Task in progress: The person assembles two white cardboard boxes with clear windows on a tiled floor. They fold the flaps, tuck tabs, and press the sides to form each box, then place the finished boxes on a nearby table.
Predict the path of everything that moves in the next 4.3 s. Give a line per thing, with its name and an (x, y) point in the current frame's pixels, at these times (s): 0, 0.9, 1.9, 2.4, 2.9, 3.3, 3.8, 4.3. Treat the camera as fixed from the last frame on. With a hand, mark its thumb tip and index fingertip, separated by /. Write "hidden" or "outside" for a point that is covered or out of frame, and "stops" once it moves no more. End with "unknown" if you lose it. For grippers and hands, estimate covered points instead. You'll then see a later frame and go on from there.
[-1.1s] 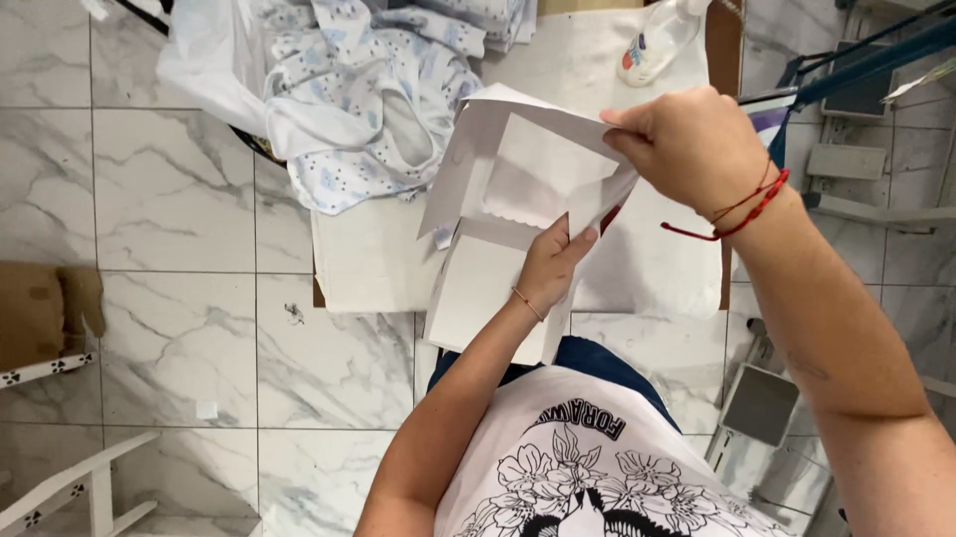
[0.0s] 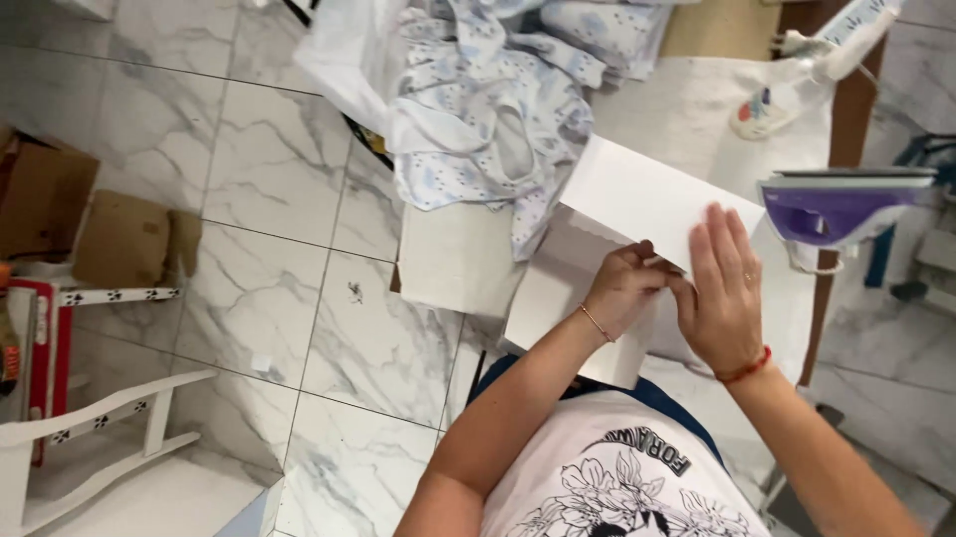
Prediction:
white cardboard box with clear window: (620, 257) (639, 280) (593, 313) (595, 313) (589, 315) (594, 311) (608, 293) (676, 251)
left hand: (674, 273)/(664, 262) (560, 268)/(547, 152) (495, 342)/(542, 376) (502, 344)/(545, 377) (515, 363)/(544, 359) (539, 367)/(532, 324) (577, 324)/(543, 304) (625, 281)/(612, 266)
right hand: (666, 276)/(698, 223) (725, 307)/(773, 218) (649, 388)/(625, 377) (644, 385)/(623, 381) (648, 387)/(615, 379) (639, 371)/(654, 331) (665, 341)/(670, 321) (724, 311)/(714, 293)

